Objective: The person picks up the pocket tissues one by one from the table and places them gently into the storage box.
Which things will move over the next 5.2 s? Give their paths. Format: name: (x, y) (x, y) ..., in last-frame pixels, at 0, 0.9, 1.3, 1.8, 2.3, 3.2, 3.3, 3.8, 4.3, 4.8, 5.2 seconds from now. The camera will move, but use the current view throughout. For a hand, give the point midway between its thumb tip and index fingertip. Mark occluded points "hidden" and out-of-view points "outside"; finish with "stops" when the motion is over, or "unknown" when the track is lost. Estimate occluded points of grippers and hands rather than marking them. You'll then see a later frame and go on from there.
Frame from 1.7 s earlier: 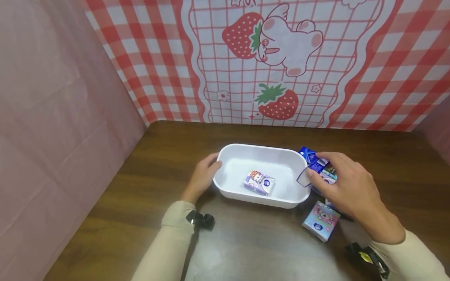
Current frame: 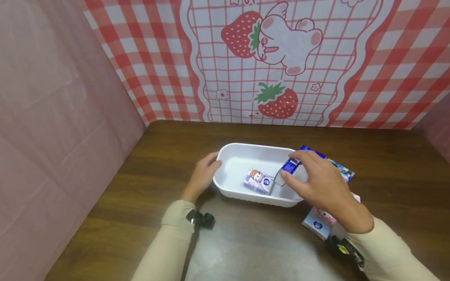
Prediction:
dark blue tissue pack: (287, 171) (280, 172) (274, 172) (270, 170) (265, 169) (259, 172) (257, 172) (253, 173) stops
right hand: (288, 165) (280, 168) (275, 166) (269, 165) (266, 164) (259, 168) (257, 169) (254, 170) stops

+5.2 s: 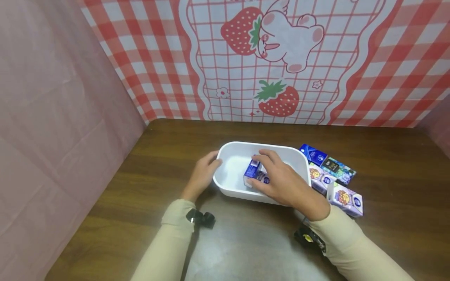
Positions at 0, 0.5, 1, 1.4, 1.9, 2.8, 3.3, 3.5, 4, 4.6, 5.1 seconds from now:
dark blue tissue pack: (252, 171) (252, 169) (251, 169) (250, 170) (250, 169) (234, 178) stops
right hand: (254, 170) (256, 173) (253, 172) (254, 171) (253, 169) (253, 173) (255, 176) (256, 177) (261, 177) (268, 177) (274, 177)

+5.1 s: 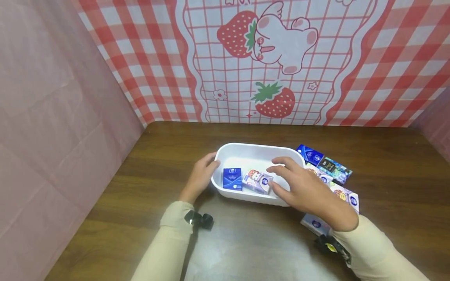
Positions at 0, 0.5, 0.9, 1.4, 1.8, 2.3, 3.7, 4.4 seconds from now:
right hand: (271, 178) (275, 179) (278, 179) (283, 179) (286, 178) (292, 175) (308, 171) (312, 170)

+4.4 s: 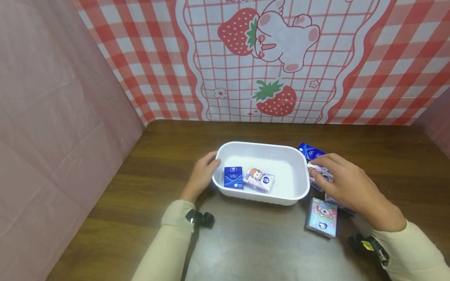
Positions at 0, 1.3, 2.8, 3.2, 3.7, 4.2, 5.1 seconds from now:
right hand: (313, 169) (317, 174) (314, 179) (315, 179) (316, 179) (316, 179) (316, 175)

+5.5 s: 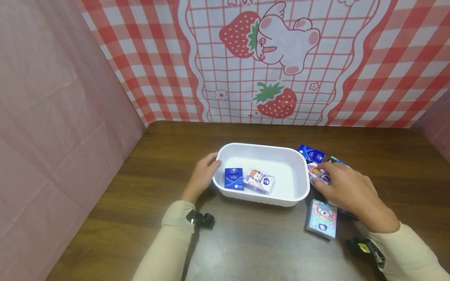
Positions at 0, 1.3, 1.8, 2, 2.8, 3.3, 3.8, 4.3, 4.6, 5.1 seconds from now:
purple tissue pack with orange cartoon: (319, 174) (321, 168) (322, 166) (322, 165) (323, 164) stops
right hand: (317, 174) (322, 167) (324, 165) (326, 165) stops

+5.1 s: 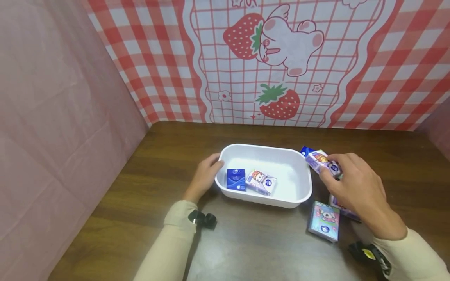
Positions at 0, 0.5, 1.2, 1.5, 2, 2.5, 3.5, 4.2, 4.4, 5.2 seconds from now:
purple tissue pack with orange cartoon: (323, 164) (318, 165) (311, 167) (308, 169) (306, 170) (305, 170) (298, 168) (295, 167) (294, 167) (292, 165)
right hand: (328, 163) (323, 166) (317, 170) (314, 171) (312, 171) (310, 171) (303, 169) (299, 169) (298, 169) (297, 166)

